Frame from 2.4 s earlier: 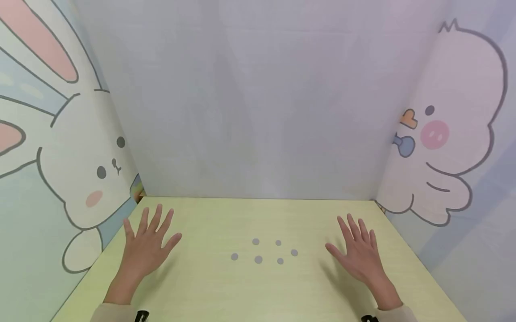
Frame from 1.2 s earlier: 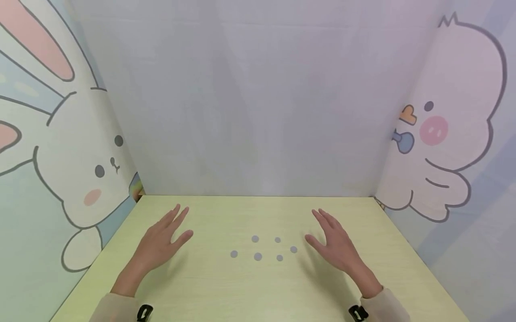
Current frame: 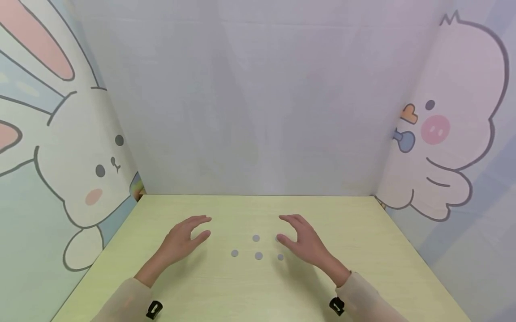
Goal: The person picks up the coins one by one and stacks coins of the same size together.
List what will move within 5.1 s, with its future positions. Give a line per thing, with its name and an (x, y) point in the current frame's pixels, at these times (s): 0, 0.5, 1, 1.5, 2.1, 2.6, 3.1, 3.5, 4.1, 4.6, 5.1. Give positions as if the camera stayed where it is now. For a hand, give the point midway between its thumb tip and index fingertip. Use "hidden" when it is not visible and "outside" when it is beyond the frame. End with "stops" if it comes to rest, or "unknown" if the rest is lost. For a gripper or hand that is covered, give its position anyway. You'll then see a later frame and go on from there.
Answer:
left hand: (208, 229) (214, 236) (219, 242) (222, 249) (226, 255) (227, 256) stops
right hand: (280, 230) (268, 234) (260, 239) (253, 246) (245, 252) (242, 255) (242, 258) (240, 258) (237, 257) stops

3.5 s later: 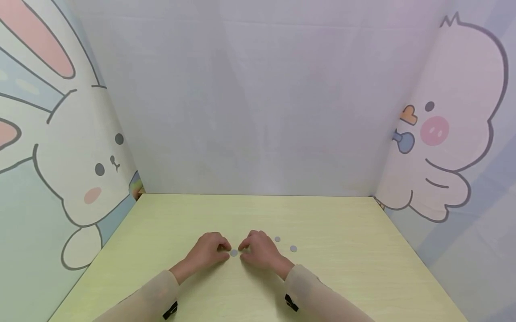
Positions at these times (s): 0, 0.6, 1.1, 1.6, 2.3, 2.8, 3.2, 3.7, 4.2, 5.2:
silver coin: (234, 253) (234, 253) (234, 254) (233, 255) (226, 257) (220, 260) (218, 261) (216, 264) (215, 266) (211, 268)
left hand: (228, 257) (230, 257) (232, 257) (230, 258) (222, 261) (216, 263) (214, 264) (212, 267) (210, 270) (208, 272)
right hand: (240, 258) (236, 257) (235, 257) (233, 258) (225, 260) (220, 263) (218, 265) (216, 267) (214, 269) (211, 272)

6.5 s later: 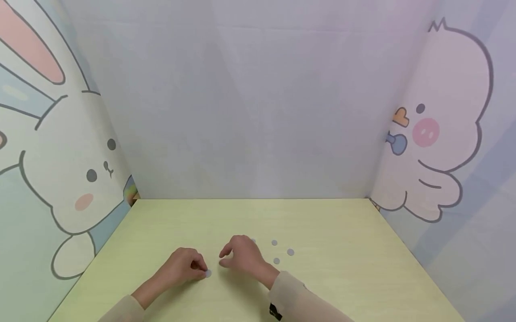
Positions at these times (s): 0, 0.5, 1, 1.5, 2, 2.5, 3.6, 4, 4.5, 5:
right hand: (219, 264) (246, 251) (269, 244) (285, 242) (291, 249) (290, 255) stops

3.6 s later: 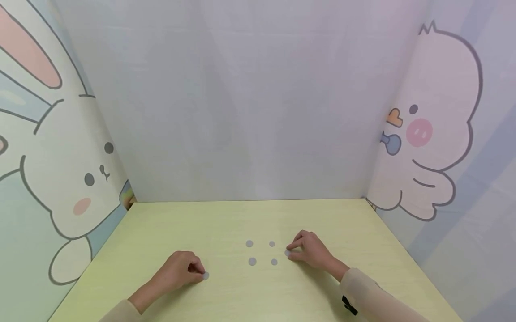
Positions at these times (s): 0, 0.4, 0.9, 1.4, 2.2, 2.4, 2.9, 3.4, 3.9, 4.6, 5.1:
silver coin: (288, 253) (288, 253) (288, 254) (288, 254) (288, 253) (288, 254) (285, 249) (269, 251) (253, 253) (232, 260) (223, 266)
right hand: (288, 256) (288, 257) (289, 257) (288, 256) (288, 258) (289, 258) (285, 253) (269, 255) (253, 257) (230, 264) (222, 270)

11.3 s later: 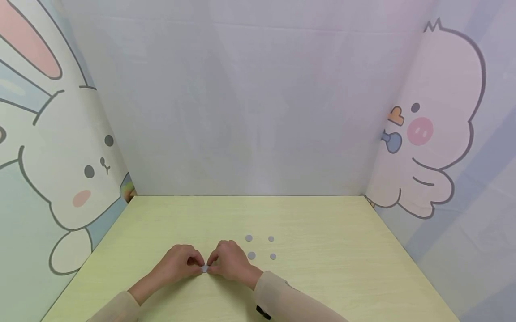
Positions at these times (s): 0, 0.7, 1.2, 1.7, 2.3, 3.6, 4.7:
right hand: (204, 273) (205, 274) (205, 274) (210, 267) (235, 245) (252, 239) (248, 243)

